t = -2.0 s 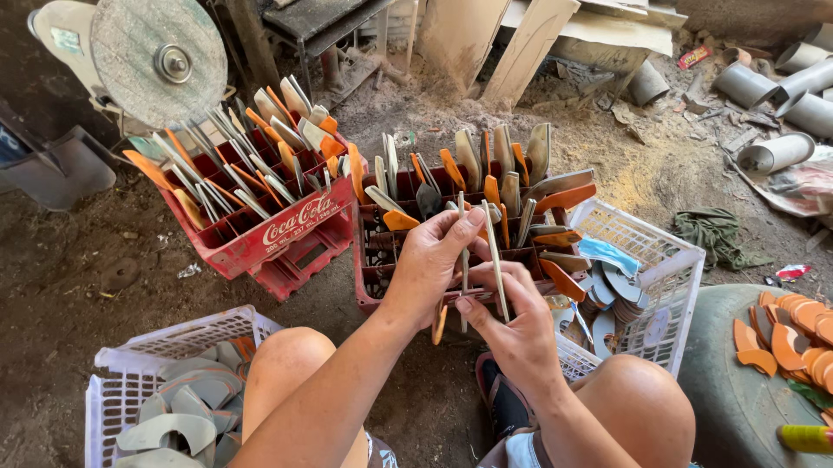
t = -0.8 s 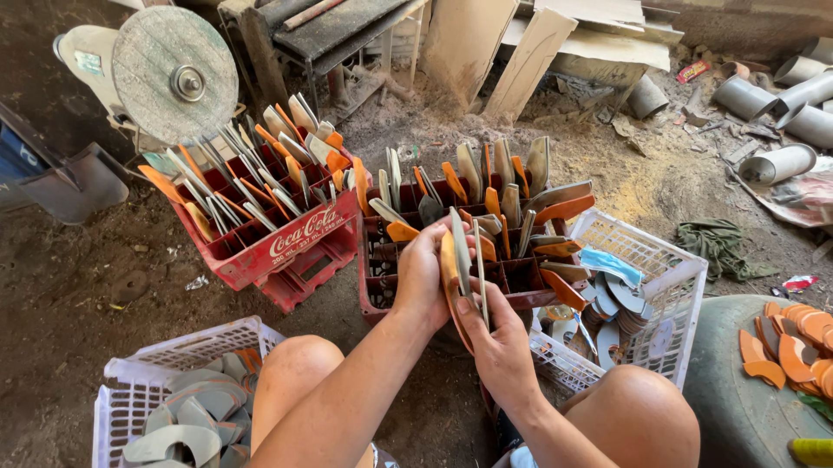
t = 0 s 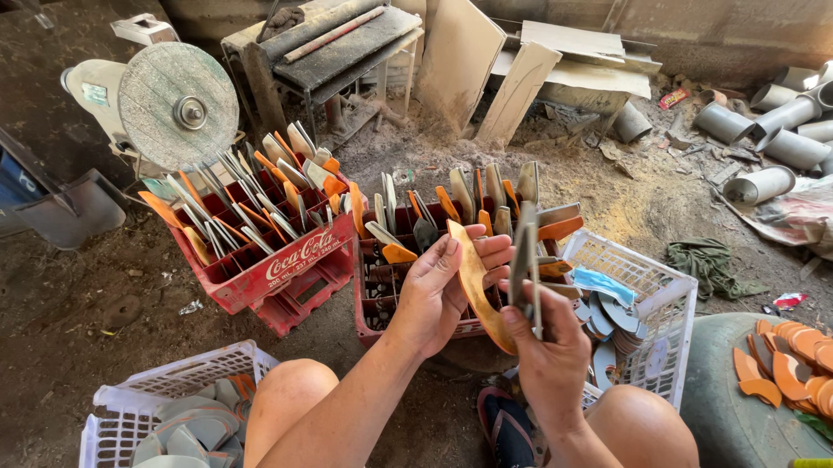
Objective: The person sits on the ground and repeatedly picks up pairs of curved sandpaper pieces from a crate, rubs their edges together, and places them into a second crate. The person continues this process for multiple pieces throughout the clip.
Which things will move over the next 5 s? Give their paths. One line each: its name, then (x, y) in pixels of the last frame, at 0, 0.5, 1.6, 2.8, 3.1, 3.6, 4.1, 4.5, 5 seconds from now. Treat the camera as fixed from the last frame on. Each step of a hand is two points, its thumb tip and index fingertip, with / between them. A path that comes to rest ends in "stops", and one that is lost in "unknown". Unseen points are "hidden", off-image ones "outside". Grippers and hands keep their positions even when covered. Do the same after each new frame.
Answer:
bunch of curved grey and orange pieces: (497, 282) (482, 277) (466, 289) (437, 287) (438, 289) (411, 285) (415, 284) (414, 287) (411, 290)
left hand: (450, 240)/(482, 230) (459, 244)/(485, 222) (442, 237)/(473, 224) (393, 228)/(442, 218) (390, 228)/(439, 224) (366, 222)/(413, 217) (379, 219)/(435, 213) (384, 219)/(439, 217) (373, 222)/(422, 204)
right hand: (506, 311)/(519, 286) (479, 320)/(490, 289) (542, 312)/(533, 284) (445, 350)/(462, 307) (440, 351)/(460, 306) (445, 360)/(481, 290) (445, 362)/(467, 311) (449, 367)/(472, 325) (455, 357)/(461, 316)

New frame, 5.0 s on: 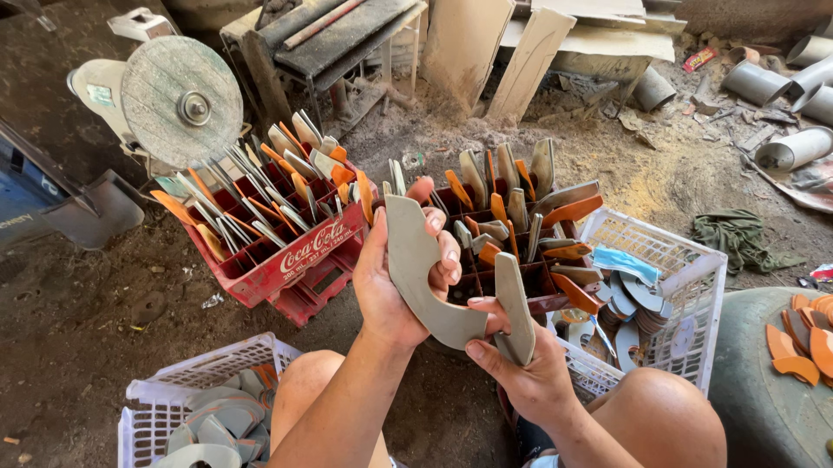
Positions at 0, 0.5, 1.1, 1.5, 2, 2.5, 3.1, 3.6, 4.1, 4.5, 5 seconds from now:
bunch of curved grey and orange pieces: (419, 279) (416, 284) (420, 284) (423, 287) (422, 298) (423, 280) (445, 293) (441, 285) (475, 282) (444, 269) (418, 255)
left hand: (377, 211)/(427, 190) (369, 209)/(413, 215) (373, 209)/(422, 208) (375, 234)/(403, 200) (372, 246)/(403, 253) (375, 208)/(402, 203) (406, 211)/(451, 220) (434, 215)/(447, 192) (467, 229)/(501, 242) (383, 206)/(435, 221) (368, 200)/(433, 191)
right hand: (468, 346)/(473, 304) (470, 345)/(469, 306) (472, 341)/(471, 305) (479, 334)/(480, 302) (477, 334)/(476, 306) (472, 332)/(465, 313) (482, 328)/(484, 321) (527, 295)/(517, 284) (493, 299)/(498, 295) (462, 335)/(482, 278) (520, 296)/(527, 265)

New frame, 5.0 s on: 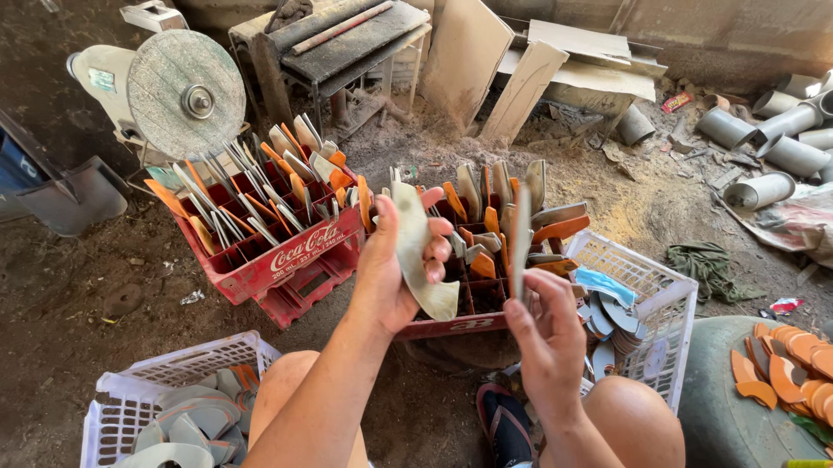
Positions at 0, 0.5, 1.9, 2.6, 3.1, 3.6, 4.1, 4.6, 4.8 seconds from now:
bunch of curved grey and orange pieces: (416, 257) (466, 270) (467, 273) (464, 275) (421, 278) (426, 286) (428, 289) (440, 293) (449, 298)
left hand: (373, 200)/(435, 197) (429, 223)/(482, 218) (445, 228)/(490, 224) (473, 242)/(488, 220) (409, 219)/(429, 215) (416, 223)/(444, 220) (425, 227)/(458, 227) (443, 236)/(472, 242) (455, 245)/(486, 250)
right hand: (511, 302)/(519, 274) (467, 323)/(485, 291) (457, 328)/(478, 295) (454, 327)/(475, 297) (451, 345)/(468, 286) (443, 356)/(456, 306) (442, 364)/(455, 315) (439, 365)/(462, 317) (442, 364)/(469, 317)

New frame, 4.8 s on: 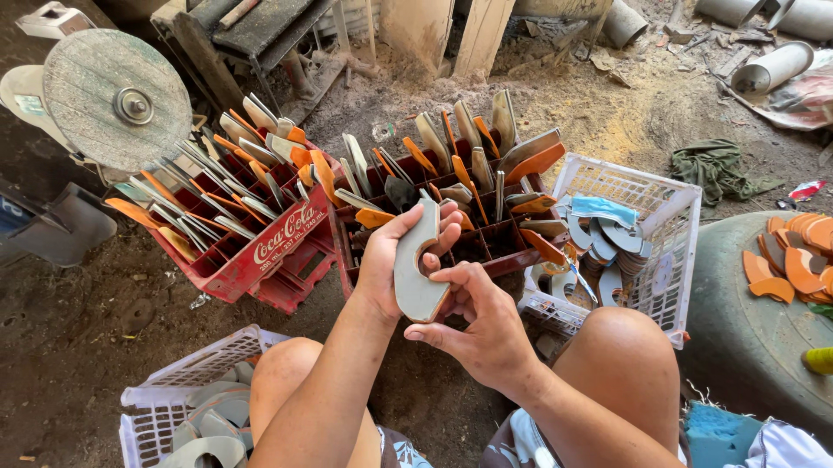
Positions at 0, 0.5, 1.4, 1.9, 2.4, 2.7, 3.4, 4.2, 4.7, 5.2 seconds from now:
bunch of curved grey and orange pieces: (414, 264) (380, 246) (447, 278) (429, 268) (426, 277) (420, 274) (426, 264) (420, 275) (436, 284) (440, 291)
left hand: (414, 206)/(449, 204) (344, 184)/(396, 173) (443, 303)/(448, 254) (432, 255)/(416, 221) (433, 257)/(427, 228) (423, 249)/(419, 224) (393, 193)/(404, 177) (373, 191)/(395, 215) (404, 208)/(425, 235) (392, 224)/(426, 254)
right hand: (412, 334)/(434, 280) (410, 320)/(423, 260) (434, 300)/(436, 273) (417, 317)/(426, 269) (412, 328)/(415, 289) (411, 329)/(412, 288) (457, 287)/(423, 273) (425, 309)/(420, 287) (463, 268)/(436, 281) (506, 259)/(464, 323)

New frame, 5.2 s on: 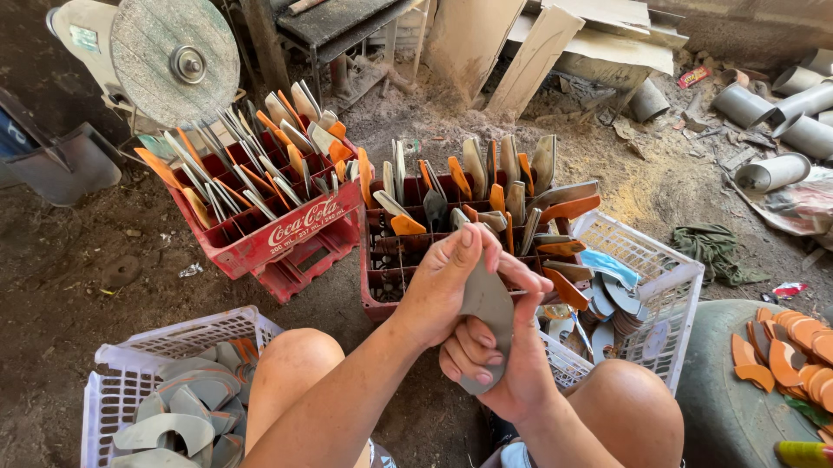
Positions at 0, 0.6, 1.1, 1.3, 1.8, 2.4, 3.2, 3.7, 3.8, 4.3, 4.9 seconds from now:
bunch of curved grey and orange pieces: (485, 306) (482, 293) (450, 285) (424, 288) (435, 298) (434, 277) (420, 285) (237, 327) (171, 376) (149, 439) (145, 454)
left hand: (465, 232)/(484, 268) (493, 238)/(488, 243) (460, 210)/(459, 246) (434, 197)/(435, 227) (453, 194)/(439, 244) (439, 186)/(449, 232) (417, 189)/(462, 200) (237, 312)/(258, 302) (173, 363)/(181, 350) (164, 432)/(132, 417) (377, 137)/(371, 127)
right hand: (548, 289)/(495, 342) (517, 292)/(478, 323) (461, 303)/(466, 306) (444, 311)/(443, 323) (437, 319)/(455, 291) (451, 323)/(443, 318) (467, 267)/(457, 285) (427, 310)/(434, 287) (434, 308)/(442, 291) (414, 315)/(419, 306) (352, 420)/(339, 393)

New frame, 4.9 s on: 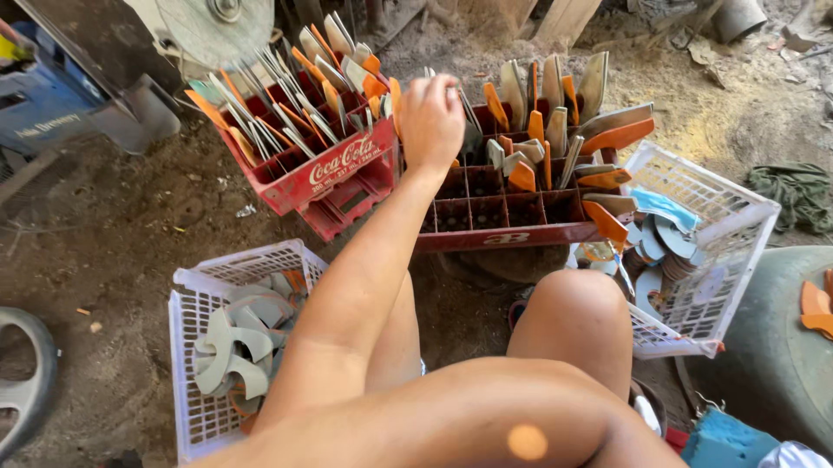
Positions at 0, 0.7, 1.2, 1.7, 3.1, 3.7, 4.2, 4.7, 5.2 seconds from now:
bunch of curved orange and grey pieces: (461, 172) (462, 174) (463, 162) (442, 140) (533, 243) (537, 226) (564, 220) (553, 218) (550, 221)
left hand: (452, 89)/(447, 79) (469, 159)/(441, 157) (460, 146)/(452, 156) (424, 111)/(431, 122) (532, 216)/(536, 218) (525, 206)/(533, 173) (525, 185)/(526, 182) (527, 175)/(557, 167) (530, 183)/(562, 173)
right hand: (403, 329)/(394, 305) (430, 303)/(429, 293) (483, 322)/(451, 342) (580, 243)/(557, 246) (545, 260)/(547, 263) (525, 281)/(543, 248) (543, 259)/(564, 249) (523, 266)/(559, 250) (522, 267)/(554, 254)

